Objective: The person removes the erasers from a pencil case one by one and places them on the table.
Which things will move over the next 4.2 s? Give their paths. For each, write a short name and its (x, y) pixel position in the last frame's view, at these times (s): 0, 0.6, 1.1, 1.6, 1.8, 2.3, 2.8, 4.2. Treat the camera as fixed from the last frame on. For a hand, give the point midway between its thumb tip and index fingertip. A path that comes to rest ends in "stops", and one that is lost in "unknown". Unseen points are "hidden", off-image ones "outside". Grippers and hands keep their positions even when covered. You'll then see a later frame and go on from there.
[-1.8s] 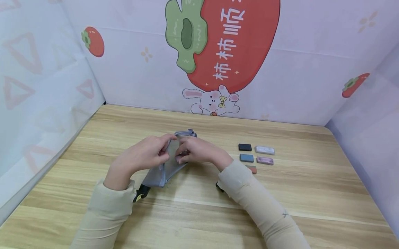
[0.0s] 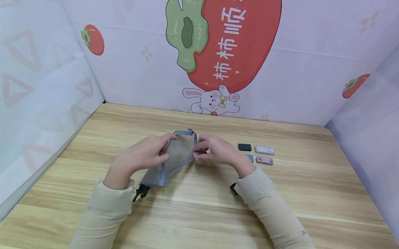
pink-purple eraser: (198, 154) (205, 154) (212, 154) (221, 154) (224, 154) (232, 155) (238, 155) (258, 156)
right hand: (194, 158) (202, 158) (208, 159) (216, 158) (220, 158) (229, 158) (236, 158) (255, 159)

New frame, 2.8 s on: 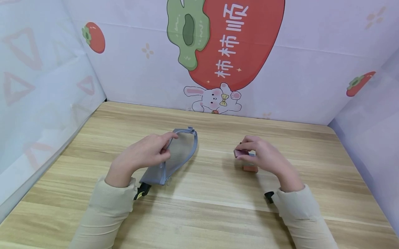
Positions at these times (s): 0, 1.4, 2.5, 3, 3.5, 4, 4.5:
pink-purple eraser: (240, 154) (260, 155) (269, 161) (270, 164) (270, 168) stops
right hand: (237, 157) (256, 158) (265, 163) (267, 167) (267, 171) stops

